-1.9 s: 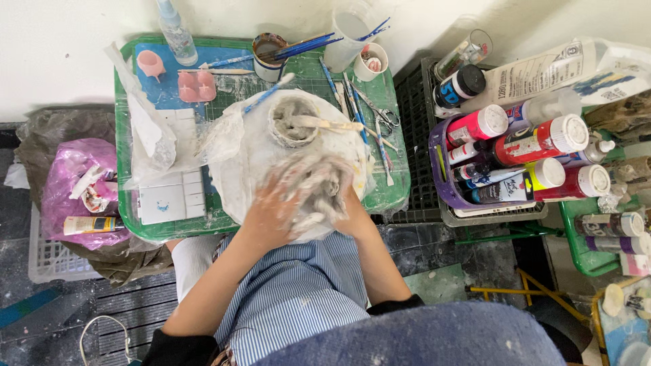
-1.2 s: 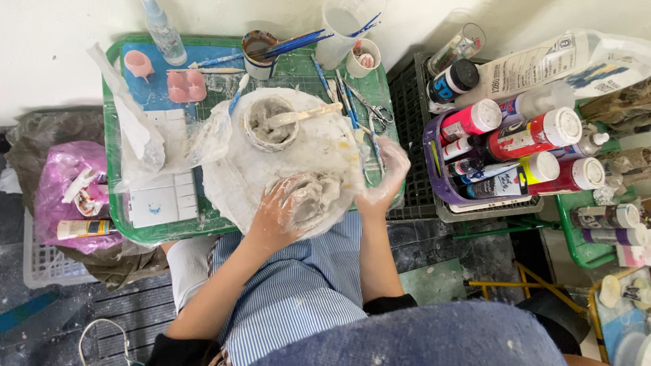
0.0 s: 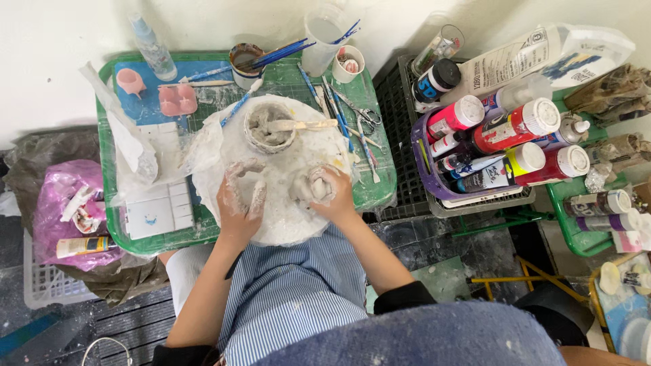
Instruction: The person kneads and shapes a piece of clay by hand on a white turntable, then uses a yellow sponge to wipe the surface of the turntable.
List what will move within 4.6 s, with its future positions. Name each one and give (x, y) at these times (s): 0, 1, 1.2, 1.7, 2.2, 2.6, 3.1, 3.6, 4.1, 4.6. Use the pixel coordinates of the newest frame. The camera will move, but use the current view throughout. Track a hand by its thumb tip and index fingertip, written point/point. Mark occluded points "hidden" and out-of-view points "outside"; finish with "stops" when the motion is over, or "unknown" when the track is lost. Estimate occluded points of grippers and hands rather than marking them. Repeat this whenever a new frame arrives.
lump of grey clay: (314, 187) (313, 174) (315, 170) (352, 160) (343, 190) (269, 208) (279, 197) (346, 190) (362, 188) (290, 185)
left hand: (261, 185)/(252, 164) (249, 180)/(244, 162) (250, 178)/(246, 161) (232, 173)/(228, 158) (310, 218)/(293, 180) (285, 205)/(274, 190) (275, 202)/(262, 180) (220, 200)/(204, 170) (266, 219)/(243, 188) (284, 217)/(254, 174)
right hand: (305, 194)/(313, 178) (298, 184)/(313, 148) (304, 183)/(314, 150) (351, 150)/(352, 143) (369, 170)/(341, 161) (299, 193)/(271, 189) (311, 202)/(294, 170) (361, 194)/(350, 165) (351, 186)/(371, 169) (277, 198)/(290, 161)

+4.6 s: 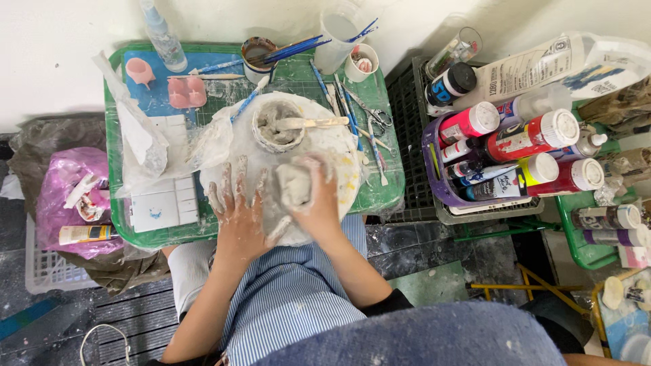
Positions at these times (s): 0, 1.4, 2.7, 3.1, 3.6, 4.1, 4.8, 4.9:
lump of grey clay: (296, 185) (309, 200) (261, 165) (246, 169) (202, 205) (191, 198) stops
round yellow sponge: hidden hidden (292, 85) (355, 68) (321, 153) (336, 163) (335, 153) (323, 158)
left hand: (289, 217)/(261, 173) (303, 215)/(291, 177) (277, 178)/(256, 147) (262, 181)/(234, 147) (223, 211)/(214, 206) (221, 202)/(197, 202) (216, 201)/(198, 203) (190, 216)/(177, 196)
right hand: (282, 198)/(297, 161) (302, 229)/(308, 190) (306, 97)/(305, 82) (362, 77)/(371, 60) (319, 183)/(314, 156) (355, 181)/(348, 155) (337, 170)/(343, 158) (322, 181)/(326, 154)

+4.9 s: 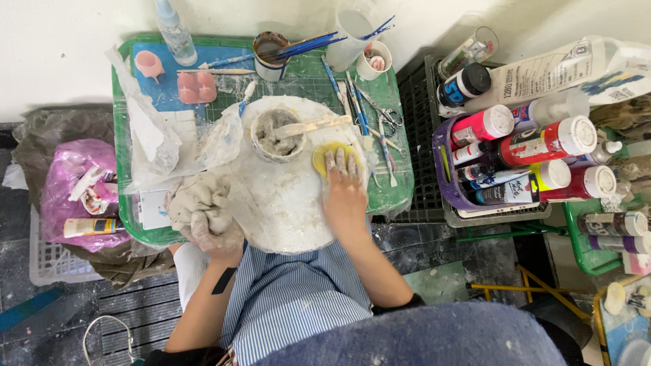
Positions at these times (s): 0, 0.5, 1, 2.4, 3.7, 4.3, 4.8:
lump of grey clay: (201, 202) (199, 194) (197, 189) (204, 179) (205, 176) (205, 182) (203, 183)
round yellow sponge: (334, 161) (269, 214) (318, 196) (349, 170) (312, 168) (295, 173) (332, 197)
left hand: (199, 216)/(187, 196) (220, 203)/(195, 196) (209, 196)/(193, 187) (211, 185)/(182, 166) (213, 183)/(186, 165) (228, 190)/(208, 182) (236, 193)/(205, 186)
right hand: (332, 184)/(337, 157) (283, 236)/(260, 215) (319, 223)/(318, 213) (351, 193)/(344, 171) (300, 191)/(300, 162) (286, 197)/(284, 166) (339, 218)/(325, 206)

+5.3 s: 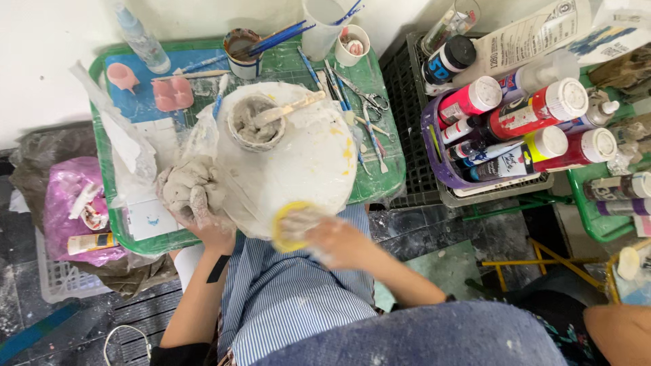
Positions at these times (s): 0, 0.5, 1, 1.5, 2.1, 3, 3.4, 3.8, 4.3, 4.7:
lump of grey clay: (192, 187) (292, 182) (287, 190) (276, 189) (268, 194) (267, 193) (280, 190) (281, 183) (283, 189) (275, 183)
round yellow sponge: (296, 225) (389, 168) (378, 111) (323, 77) (307, 86) stops
left hand: (217, 193)/(196, 182) (307, 202)/(294, 160) (295, 215)/(286, 182) (285, 212)/(276, 173) (226, 217)/(230, 169) (243, 208)/(237, 170) (298, 210)/(285, 184) (297, 185)/(288, 172) (295, 213)/(282, 175) (228, 199)/(228, 178)
right hand: (308, 239)/(290, 231) (412, 170)/(399, 156) (390, 111)/(389, 98) (336, 80)/(342, 64) (261, 219)/(258, 187) (275, 220)/(287, 172) (351, 173)/(336, 160) (376, 159)/(329, 149) (304, 198)/(301, 164) (270, 189)/(278, 159)

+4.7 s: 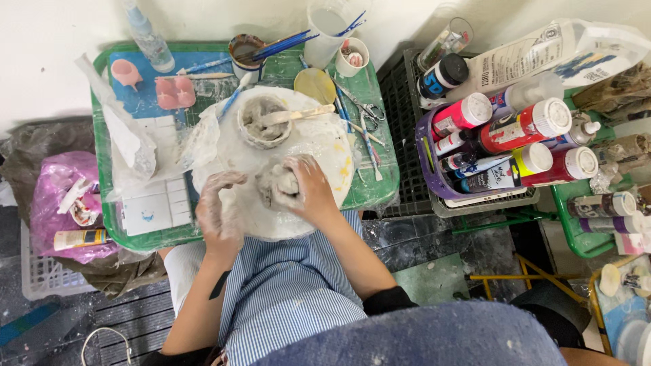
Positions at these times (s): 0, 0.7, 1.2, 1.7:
left hand: (237, 200)/(237, 179) (287, 226)/(259, 175) (283, 222)/(250, 169) (278, 217)/(265, 180)
right hand: (275, 191)/(285, 162) (295, 203)/(311, 166) (279, 192)/(281, 165) (292, 183)/(289, 161)

